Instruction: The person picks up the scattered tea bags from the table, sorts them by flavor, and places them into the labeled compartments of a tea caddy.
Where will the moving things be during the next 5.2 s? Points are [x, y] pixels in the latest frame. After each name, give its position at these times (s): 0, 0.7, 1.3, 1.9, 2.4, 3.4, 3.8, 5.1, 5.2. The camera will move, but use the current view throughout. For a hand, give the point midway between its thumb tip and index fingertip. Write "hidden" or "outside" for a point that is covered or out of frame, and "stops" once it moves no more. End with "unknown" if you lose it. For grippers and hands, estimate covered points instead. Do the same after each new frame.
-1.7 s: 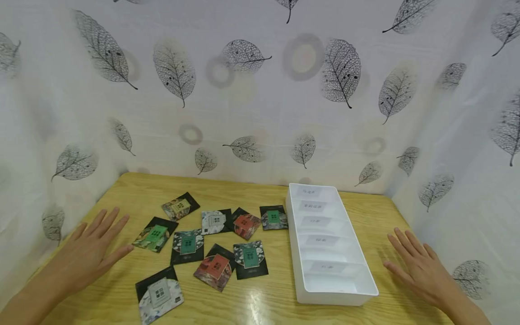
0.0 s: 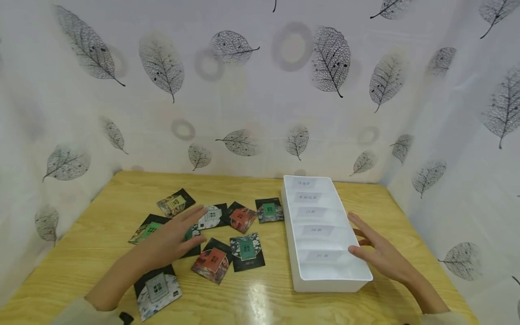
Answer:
teal and black tea bag: [247, 251] [247, 251] [247, 251] [247, 251] [250, 251] [253, 252] [258, 244] [295, 190] [299, 190]
left hand: [206, 223] [236, 236] [241, 248] [246, 252] [247, 253] [249, 244] [255, 234] [287, 187] [290, 187]

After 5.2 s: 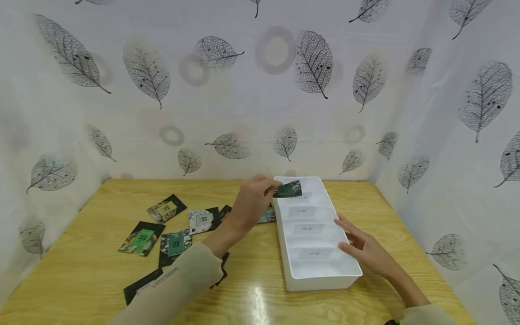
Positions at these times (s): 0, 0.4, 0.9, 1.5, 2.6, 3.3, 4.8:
teal and black tea bag: [288, 190] [298, 196] [296, 202] hidden hidden hidden hidden
left hand: [279, 188] [289, 195] [288, 205] [285, 206] [214, 209] [170, 223] [173, 243]

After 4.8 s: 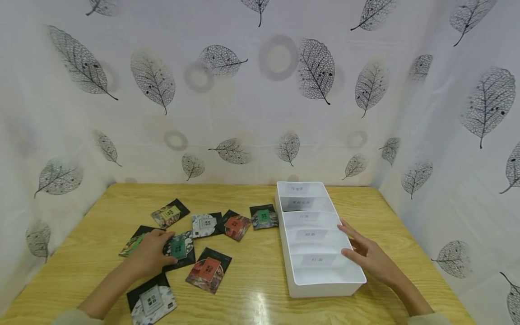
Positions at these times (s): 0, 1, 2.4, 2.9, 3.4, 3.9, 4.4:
teal and black tea bag: [180, 249] [174, 241] [243, 216] [275, 201] [292, 192] [303, 197] [301, 208]
left hand: [176, 247] [169, 233] [237, 203] [269, 190] [288, 187] [297, 195] [296, 208]

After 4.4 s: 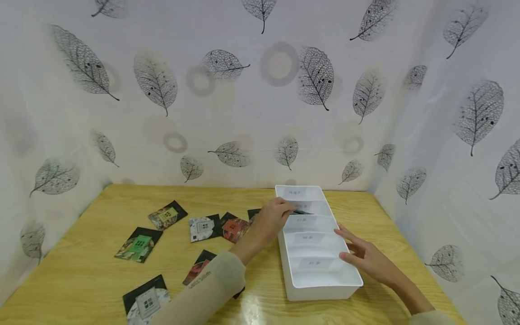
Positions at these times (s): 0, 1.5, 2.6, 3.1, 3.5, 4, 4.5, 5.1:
yellow and black tea bag: [167, 216] [167, 216] [167, 216] [170, 215] [173, 213] hidden hidden [179, 210]
left hand: [295, 211] [265, 206] [166, 208] [161, 218] [164, 216] unknown

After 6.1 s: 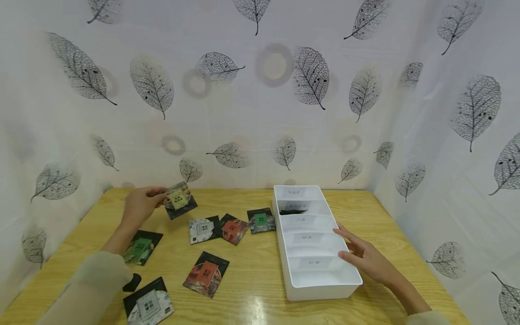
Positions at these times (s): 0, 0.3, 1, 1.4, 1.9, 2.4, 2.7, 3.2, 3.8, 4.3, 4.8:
yellow and black tea bag: [179, 200] [195, 197] [221, 195] [245, 192] [275, 184] [289, 182] [294, 194] [293, 198] hidden hidden hidden
left hand: [166, 192] [181, 190] [210, 187] [235, 184] [264, 181] [279, 182] [285, 194] [283, 200] [281, 201] [271, 198] [232, 198]

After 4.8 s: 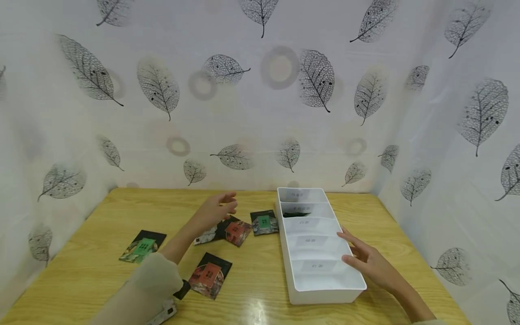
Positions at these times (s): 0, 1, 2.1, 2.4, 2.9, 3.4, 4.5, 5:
white and black tea bag: [207, 236] [208, 230] [205, 227] [205, 227] [205, 226] [197, 224] [197, 210] [224, 213]
left hand: [236, 199] [195, 228] [190, 224] [193, 222] [198, 223] [188, 215] [188, 200] [215, 201]

